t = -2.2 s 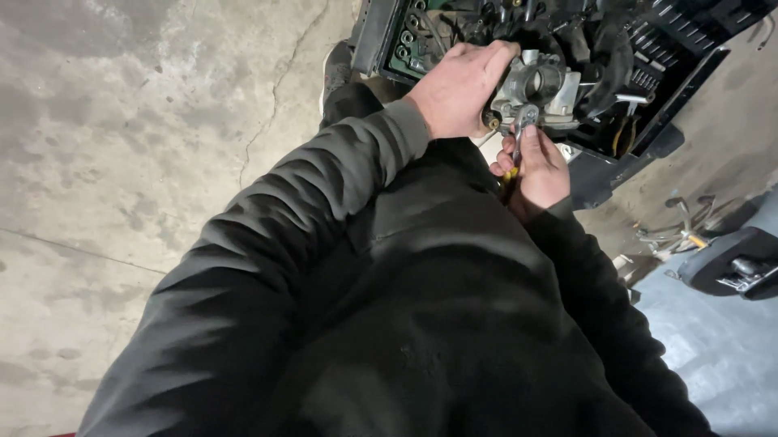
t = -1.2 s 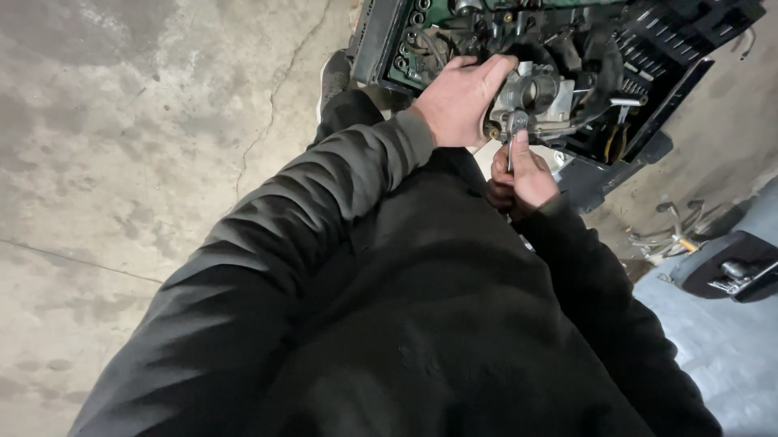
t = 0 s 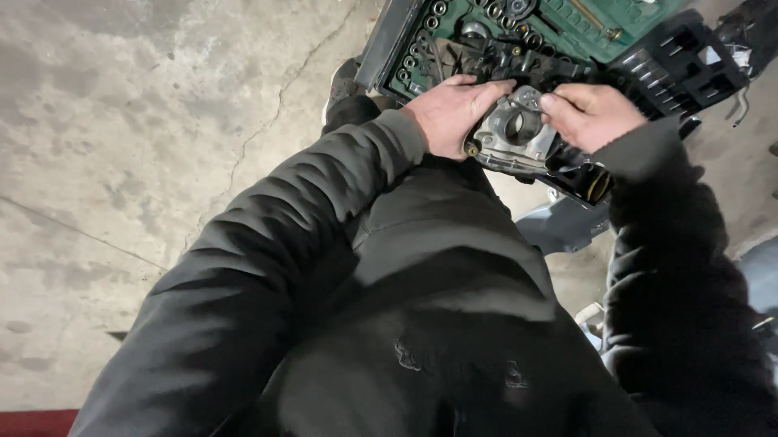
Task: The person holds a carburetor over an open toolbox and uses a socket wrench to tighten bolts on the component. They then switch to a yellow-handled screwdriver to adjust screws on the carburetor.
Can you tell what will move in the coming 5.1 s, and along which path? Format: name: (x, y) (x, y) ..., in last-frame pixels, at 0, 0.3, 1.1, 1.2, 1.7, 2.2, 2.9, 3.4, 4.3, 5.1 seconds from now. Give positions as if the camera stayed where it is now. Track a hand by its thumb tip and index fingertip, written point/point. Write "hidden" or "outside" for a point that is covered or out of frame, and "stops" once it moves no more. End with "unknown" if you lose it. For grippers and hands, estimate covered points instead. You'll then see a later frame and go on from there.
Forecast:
metal carburetor on black intake manifold: (517, 131) (520, 131) (518, 133) (518, 133) (516, 133) (514, 133) (512, 134) (514, 136) (523, 133) (536, 115)
ratchet wrench with yellow-black grip: (553, 107) (551, 102) (545, 102) (545, 102) (545, 98) (541, 79) (528, 75) (524, 71) (656, 28) (611, 219)
small steel socket: hidden hidden hidden hidden hidden hidden hidden hidden (619, 21) (602, 185)
left hand: (473, 153)/(514, 84) (470, 151)/(513, 84) (469, 150)/(503, 85) (469, 151)/(503, 84) (469, 151)/(502, 85) (464, 149)/(496, 86) (460, 144)/(492, 92) (459, 147)/(490, 94) (474, 128)/(518, 84) (495, 138)/(543, 67)
right hand: (548, 99)/(548, 123) (541, 99)/(542, 115) (536, 100)/(549, 99) (537, 98)/(549, 97) (538, 101)/(549, 95) (532, 93)/(547, 70) (514, 78)/(563, 67) (515, 71)/(567, 63) (672, 21)/(659, 82) (613, 201)/(592, 200)

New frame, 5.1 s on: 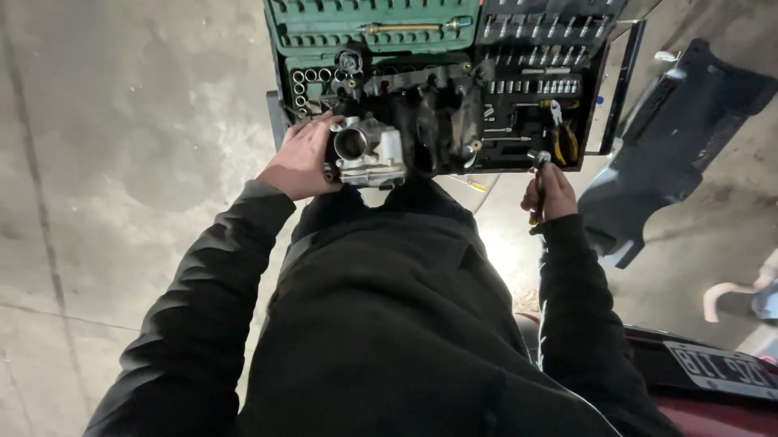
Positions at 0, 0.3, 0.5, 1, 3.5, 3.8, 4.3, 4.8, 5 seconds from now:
ratchet wrench with yellow-black grip: (539, 189) (538, 195) (541, 202) (509, 224) (524, 137) stops
small steel socket: (531, 154) (527, 163) (527, 169) (485, 209) (381, 186) (359, 244) (306, 310) (281, 326) (299, 316)
yellow-and-black screwdriver: hidden hidden hidden hidden (609, 152) (469, 252) (420, 301) (409, 300) (405, 299)
left hand: (343, 188)/(341, 118) (343, 185)/(335, 110) (317, 179)/(309, 106) (490, 217)/(495, 199) (386, 197)/(392, 181) (359, 258)/(342, 258) (306, 329)/(314, 311) (279, 344)/(286, 331) (291, 335)/(294, 321)
right hand: (549, 164)/(533, 172) (549, 171)/(534, 180) (553, 178)/(531, 190) (504, 212)/(484, 223) (647, 182)/(632, 171) (488, 266)/(485, 250) (431, 318)/(439, 291) (421, 307)/(427, 289) (414, 315)/(423, 292)

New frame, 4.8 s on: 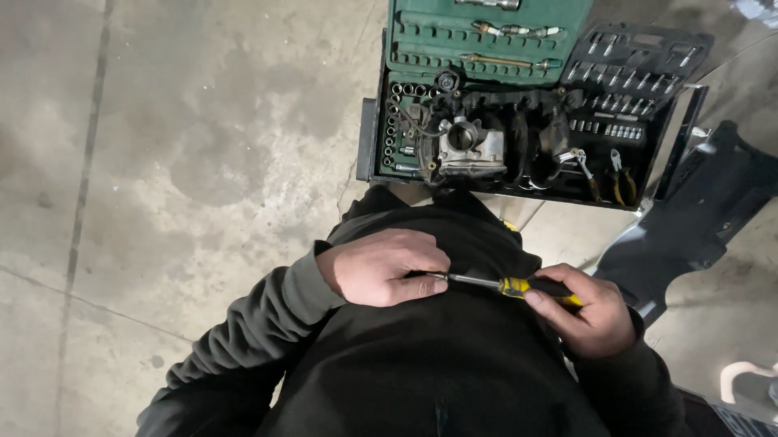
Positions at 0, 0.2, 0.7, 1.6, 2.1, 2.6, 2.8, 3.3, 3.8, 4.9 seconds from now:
small steel socket: (439, 276) (452, 270) (459, 259) hidden hidden hidden hidden hidden hidden hidden
yellow-and-black screwdriver: (517, 288) (522, 282) (528, 270) (500, 122) (494, 126) (488, 133) stops
left hand: (442, 288)/(437, 283) (449, 283)/(439, 278) (459, 260)/(443, 271) (485, 154)/(480, 140) (479, 157)/(479, 145) (484, 157)/(492, 127) (487, 162)/(495, 122) (496, 149)/(490, 110) (499, 152)/(484, 115) (484, 153)/(488, 114)
right hand: (531, 294)/(535, 280) (533, 296)/(540, 277) (535, 293)/(543, 264) (497, 124)/(510, 96) (495, 124)/(508, 104) (487, 135)/(485, 108) (485, 132)/(492, 103) (488, 129)/(494, 105) (488, 131)/(493, 110) (485, 134)/(497, 114)

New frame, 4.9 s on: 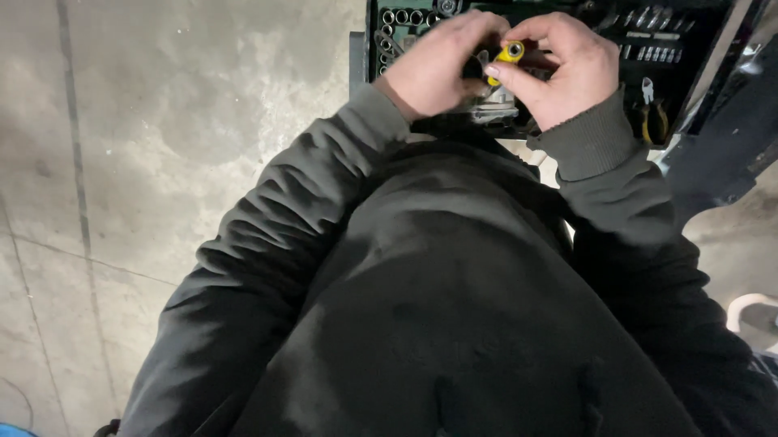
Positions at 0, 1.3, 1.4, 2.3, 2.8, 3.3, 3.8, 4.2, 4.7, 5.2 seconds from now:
small steel socket: hidden hidden hidden hidden hidden hidden (476, 31) (427, 37) (430, 56) hidden
yellow-and-black screwdriver: (502, 66) (496, 23) (494, 28) (496, 17) (502, 8) (517, 2) outside (445, 4) (450, 32) (446, 33)
left hand: (496, 93)/(500, 42) (485, 49)/(491, 29) (490, 48)/(502, 20) (506, 50)/outside (514, 43)/outside (523, 37)/outside (452, 32)/outside (434, 65)/(435, 39) (440, 65)/(442, 39) (451, 60)/(437, 44)
right hand: (497, 69)/(513, 41) (507, 15)/outside (525, 23)/outside (508, 11)/outside (531, 10)/outside outside (505, 3)/outside outside (431, 31)/(447, 7) (426, 34)/(413, 6)

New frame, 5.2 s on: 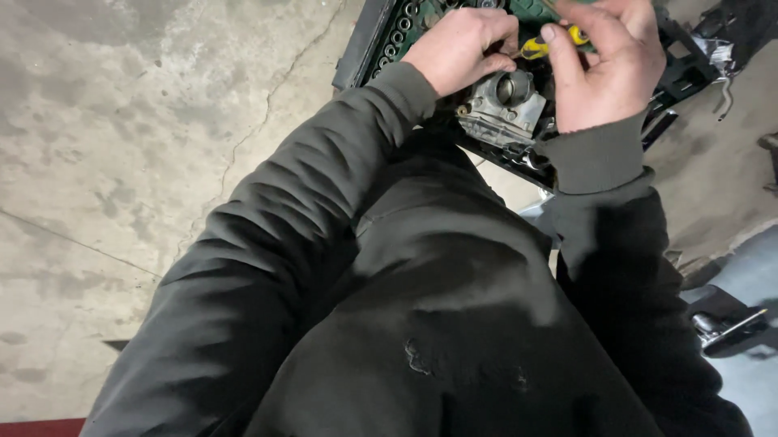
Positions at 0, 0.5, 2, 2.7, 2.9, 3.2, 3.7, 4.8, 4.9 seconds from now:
small steel socket: hidden hidden hidden hidden hidden (501, 66) (482, 102) hidden hidden
yellow-and-black screwdriver: (542, 45) (537, 50) (548, 48) (544, 48) (552, 47) (557, 48) (533, 89) (520, 94) (523, 93)
left hand: (512, 69)/(506, 46) (525, 72)/(533, 34) (549, 76)/(550, 11) (532, 73)/(560, 17) unknown
right hand: (542, 39)/(559, 5) (549, 45)/(568, 15) (555, 53)/(572, 28) (577, 59)/(566, 22) (552, 55)/(559, 18) (580, 43)/(602, 14) (548, 83)/(568, 61) (530, 110)/(531, 60) (528, 108)/(536, 65)

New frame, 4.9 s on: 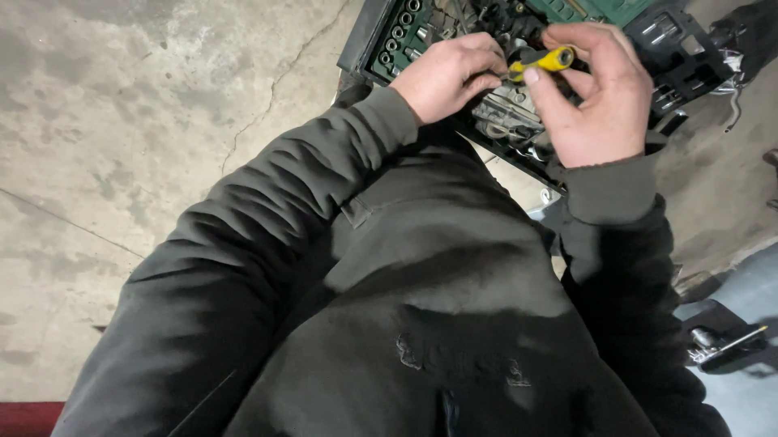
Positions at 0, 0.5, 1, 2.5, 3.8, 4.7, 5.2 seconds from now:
yellow-and-black screwdriver: (532, 68) (530, 72) (529, 65) (541, 65) (572, 115) (544, 111) (651, 122)
left hand: (498, 87)/(502, 72) (507, 87)/(529, 41) (513, 90)/(535, 33) (508, 89)/(538, 56) (477, 94)/(484, 77) (462, 101)/(487, 75) (458, 103)/(483, 74)
right hand: (538, 79)/(548, 31) (546, 70)/(557, 18) (555, 68)/(559, 35) (563, 74)/(551, 44) (539, 132)/(575, 73) (506, 135)/(546, 72) (698, 101)/(715, 66)

